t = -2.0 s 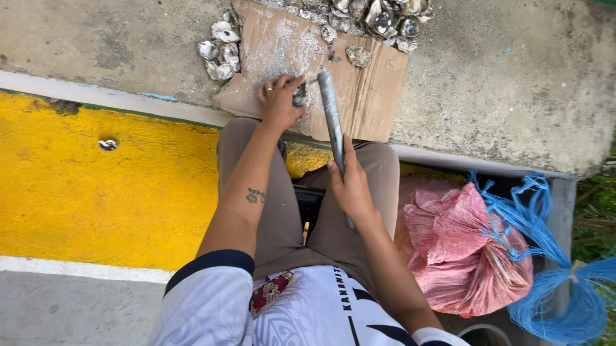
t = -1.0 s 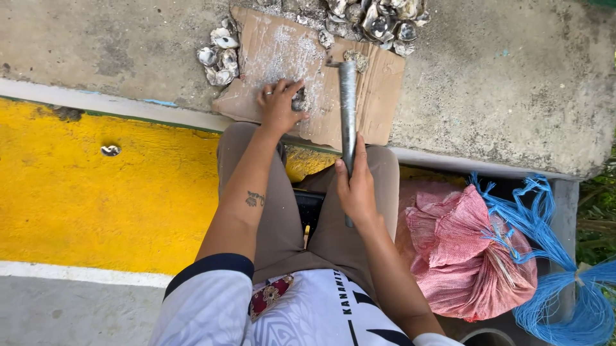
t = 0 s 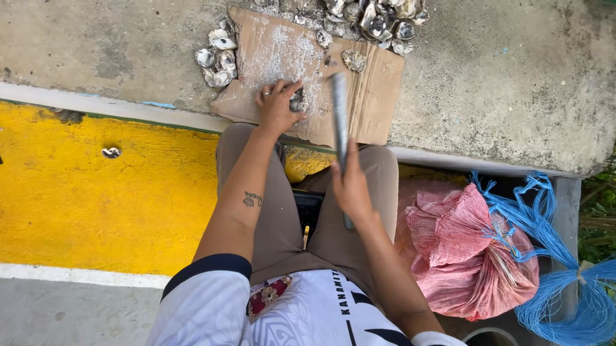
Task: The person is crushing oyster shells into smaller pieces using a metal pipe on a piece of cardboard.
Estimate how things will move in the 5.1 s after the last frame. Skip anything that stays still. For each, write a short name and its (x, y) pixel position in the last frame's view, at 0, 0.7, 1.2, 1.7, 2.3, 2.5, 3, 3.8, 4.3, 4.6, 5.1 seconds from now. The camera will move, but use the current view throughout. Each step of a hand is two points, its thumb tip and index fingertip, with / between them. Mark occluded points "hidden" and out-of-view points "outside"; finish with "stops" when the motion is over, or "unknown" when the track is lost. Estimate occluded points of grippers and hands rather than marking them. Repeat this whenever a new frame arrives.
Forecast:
metal pipe with spike: (343, 151) (344, 148) (350, 148) (350, 145) (334, 157) (340, 151) (335, 152) (331, 157) (336, 151) (331, 157) (332, 161)
right hand: (334, 163)/(355, 138) (337, 160)/(356, 133) (341, 161)/(362, 135) (340, 158)/(362, 134) (328, 162)/(341, 137) (333, 159)/(350, 134) (331, 161)/(344, 136) (327, 160)/(339, 139) (333, 160)/(346, 135) (325, 162)/(337, 139) (324, 166)/(338, 142)

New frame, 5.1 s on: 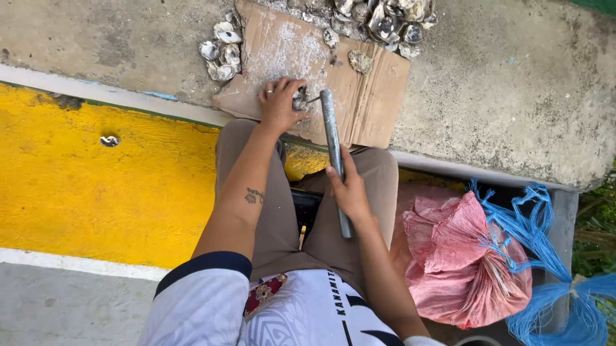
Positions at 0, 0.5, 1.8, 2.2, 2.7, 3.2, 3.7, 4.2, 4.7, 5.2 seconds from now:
metal pipe with spike: (336, 163) (337, 163) (331, 165) (333, 165) (350, 166) (348, 168) (346, 167) (335, 165) (332, 162) (332, 161)
left hand: (307, 119)/(304, 83) (308, 121)/(305, 86) (306, 122)/(302, 86) (306, 122)/(303, 85) (307, 121)/(297, 83) (279, 85)/(287, 85) (304, 111)/(289, 83) (311, 114)/(303, 77) stops
right hand: (328, 168)/(343, 145) (330, 169)/(343, 145) (324, 170)/(339, 147) (326, 170)/(341, 146) (346, 167)/(355, 151) (345, 167)/(354, 152) (340, 168)/(352, 151) (328, 169)/(343, 149) (326, 166)/(341, 143) (326, 166)/(341, 143)

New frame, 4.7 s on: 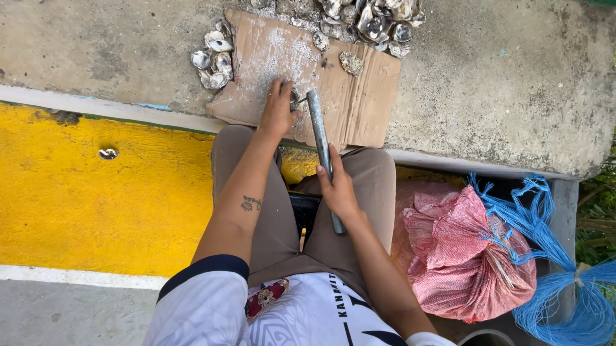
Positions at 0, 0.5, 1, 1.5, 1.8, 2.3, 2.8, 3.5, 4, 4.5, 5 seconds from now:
metal pipe with spike: (325, 162) (325, 162) (332, 157) (338, 150) (325, 162) (324, 159) (330, 154) (323, 163) (325, 158) (325, 157) (318, 165)
right hand: (319, 167)/(333, 143) (320, 167)/(334, 143) (326, 164)/(343, 139) (331, 163)/(351, 140) (321, 167)/(334, 143) (319, 164)/(335, 142) (324, 163)/(341, 139) (318, 168)/(333, 145) (320, 165)/(336, 142) (319, 167)/(336, 143) (311, 171)/(326, 147)

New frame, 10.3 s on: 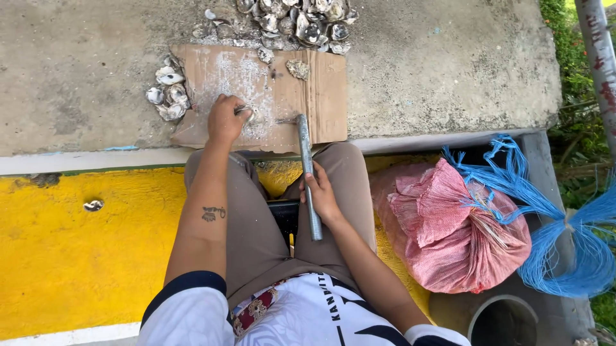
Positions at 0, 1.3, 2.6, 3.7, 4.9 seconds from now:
metal pipe with spike: (309, 177) (310, 178) (305, 162) (307, 170) (296, 171)
round brownish oyster shell: hidden hidden hidden (259, 105) (264, 124)
left hand: (249, 114)/(241, 105) outside (302, 40)/(299, 25) (254, 105)/(254, 99) (270, 139)/(258, 115)
right hand: (307, 173)/(309, 161) (309, 174)/(309, 164) (303, 158)/(306, 149) (305, 167)/(307, 155) (290, 175)/(300, 155)

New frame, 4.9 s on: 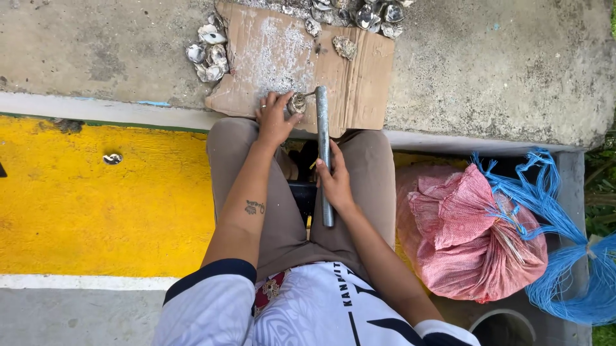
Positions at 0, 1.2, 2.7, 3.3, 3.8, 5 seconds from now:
metal pipe with spike: (324, 157) (334, 148) (325, 151) (329, 146) (326, 150) (322, 151)
right hand: (318, 160)/(330, 140) (327, 155)/(341, 134) (320, 156)/(332, 136) (323, 154)/(338, 134) (320, 158)/(334, 137) (317, 159)/(330, 138)

